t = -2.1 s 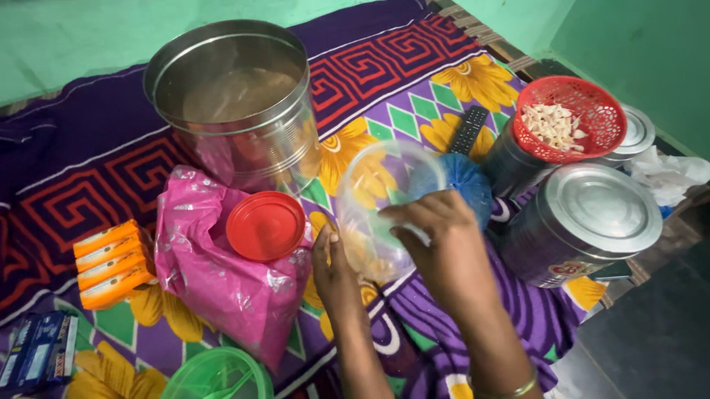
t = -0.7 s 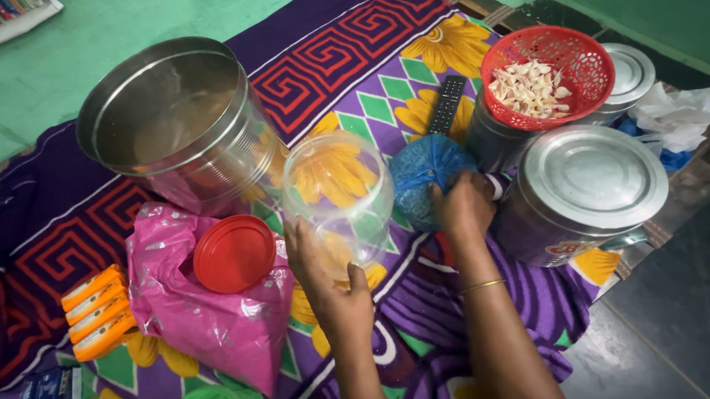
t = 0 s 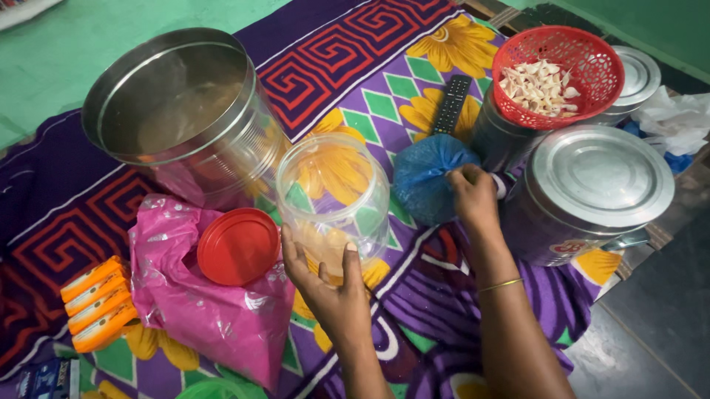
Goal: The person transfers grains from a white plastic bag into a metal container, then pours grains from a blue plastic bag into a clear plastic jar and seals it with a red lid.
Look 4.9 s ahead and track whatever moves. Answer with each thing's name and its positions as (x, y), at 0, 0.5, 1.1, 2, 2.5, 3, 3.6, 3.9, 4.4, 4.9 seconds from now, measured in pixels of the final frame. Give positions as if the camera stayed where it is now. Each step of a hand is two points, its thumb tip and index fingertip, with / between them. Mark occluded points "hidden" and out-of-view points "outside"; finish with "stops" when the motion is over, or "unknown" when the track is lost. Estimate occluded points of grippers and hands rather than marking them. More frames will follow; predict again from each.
blue plastic bag of grains: (435, 178) (438, 221) (455, 282) (448, 275) (453, 276) (462, 282) (470, 282) (469, 281) (476, 282) (479, 286)
left hand: (351, 248)/(284, 228) (345, 251)/(278, 236) (404, 260)/(396, 249) (413, 262)/(409, 254) (424, 262)/(419, 248) (461, 292)/(439, 266) (452, 286)/(456, 254) (437, 259)/(436, 247) (429, 267)/(428, 239) (426, 270)/(430, 241)
right hand: (451, 172)/(451, 182) (458, 202)/(462, 213) (505, 245)/(497, 254) (455, 276)/(457, 268) (488, 284)/(486, 276) (500, 294)/(506, 272) (504, 316)/(498, 304) (511, 307)/(506, 296) (514, 307)/(512, 298) (573, 261)/(574, 275)

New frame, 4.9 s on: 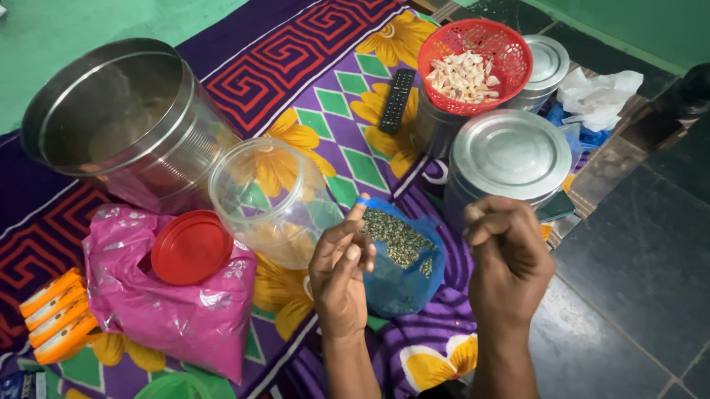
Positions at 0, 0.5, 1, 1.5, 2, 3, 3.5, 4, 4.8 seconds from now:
blue plastic bag of grains: (398, 259) (397, 261) (391, 261) (386, 259) (391, 261) (383, 267) (379, 266) (370, 269) (375, 267)
left hand: (353, 249)/(356, 223) (374, 237)/(375, 221) (362, 237)/(362, 221) (394, 257)/(376, 253) (353, 235)/(349, 261) (375, 236)/(367, 229) (361, 243)/(360, 233) (317, 250)/(264, 219) (295, 245)/(256, 253)
right hand: (473, 229)/(470, 240) (441, 232)/(453, 212) (426, 262)/(419, 241) (426, 283)/(417, 259) (434, 265)/(427, 240) (395, 249)/(392, 235) (391, 251)/(386, 228) (390, 251)/(385, 227) (397, 248)/(397, 226)

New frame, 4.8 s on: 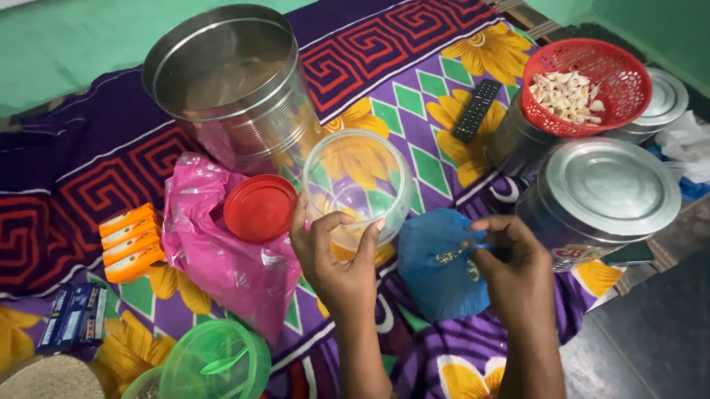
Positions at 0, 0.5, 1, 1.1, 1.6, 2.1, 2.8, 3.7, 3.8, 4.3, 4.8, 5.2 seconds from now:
clear plastic jar: (356, 194) (390, 203) (399, 210) (413, 220) stops
blue plastic bag of grains: (446, 264) (521, 306) (498, 312) (501, 313) (462, 314) (402, 300) (333, 248) (227, 257) (230, 260) (295, 226) (310, 209) (314, 222)
left hand: (382, 223)/(347, 221) (405, 231)/(372, 221) (408, 230)/(372, 209) (386, 227)/(351, 206) (299, 244)/(295, 238) (265, 256)/(270, 247) (221, 274)/(250, 243) (287, 250)/(344, 214) (287, 247)/(348, 209) (306, 232)/(363, 182) (253, 227)/(336, 178) (204, 311)/(310, 199)
right hand: (472, 250)/(478, 228) (570, 247)/(586, 224) (554, 276)/(569, 258) (556, 276)/(577, 268) (333, 265)/(330, 257) (291, 259)/(287, 241) (238, 256)/(234, 244) (265, 18)/(286, 66) outside/(305, 41) outside outside outside

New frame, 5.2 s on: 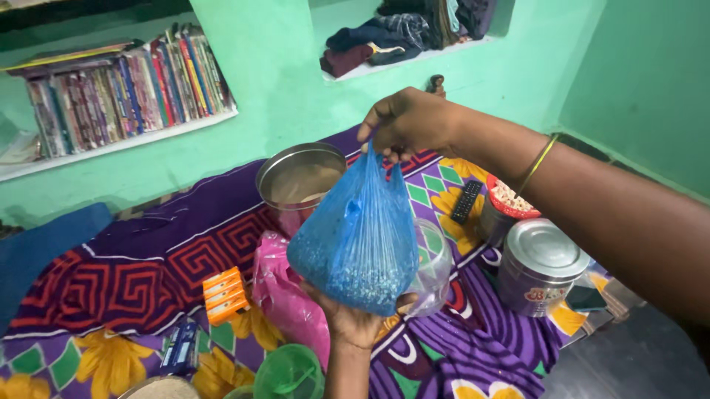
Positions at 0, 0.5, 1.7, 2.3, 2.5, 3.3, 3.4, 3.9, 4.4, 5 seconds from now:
left hand: (301, 290)/(351, 239) (290, 279)/(336, 239) (305, 243)/(346, 242) (307, 246)/(343, 250) (307, 247)/(340, 251) (313, 243)/(343, 250) (314, 244)/(343, 250) (318, 238)/(346, 248) stops
right hand: (375, 150)/(364, 142) (384, 154)/(373, 153) (419, 183)/(403, 179) (423, 188)/(410, 186) (426, 193)/(416, 191) (435, 201)/(425, 197) stops

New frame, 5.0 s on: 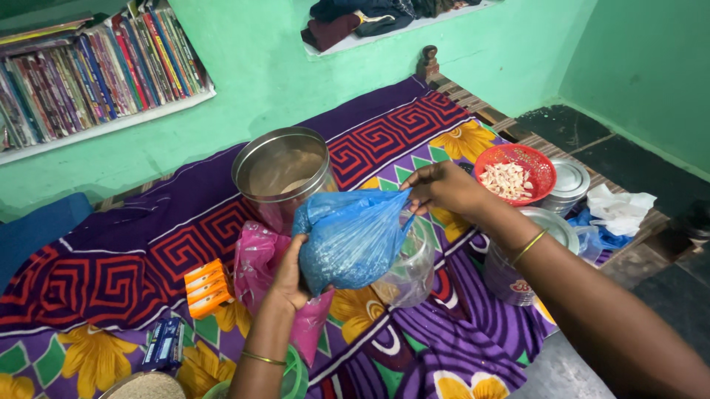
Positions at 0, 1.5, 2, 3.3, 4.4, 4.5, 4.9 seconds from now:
left hand: (302, 232)/(325, 239) (297, 226)/(320, 236) (298, 226)/(319, 233) (297, 225)/(315, 232) (301, 221)/(319, 227) stops

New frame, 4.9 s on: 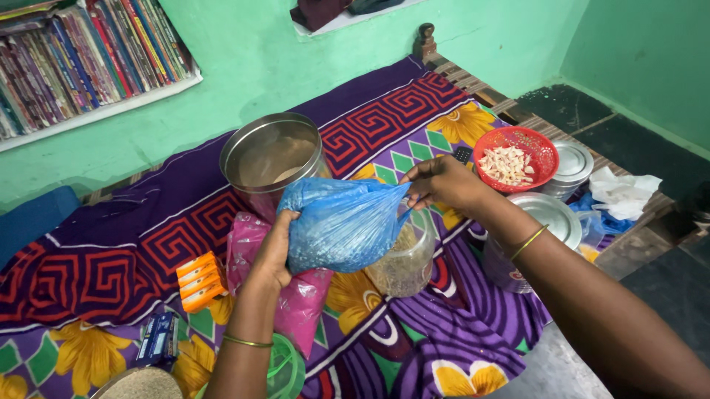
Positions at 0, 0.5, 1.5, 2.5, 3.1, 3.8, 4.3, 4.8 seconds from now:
left hand: (295, 210)/(313, 216) (293, 208)/(311, 215) (293, 207)/(307, 212) (294, 204)/(305, 208) (295, 201)/(307, 205) (295, 200)/(303, 204) (296, 200)/(305, 205) (298, 199)/(309, 205)
right hand: (411, 189)/(403, 187) (411, 191)/(402, 188) (414, 192)/(404, 189) (415, 195)/(407, 191) (416, 196)/(409, 192) (419, 197)/(409, 193) stops

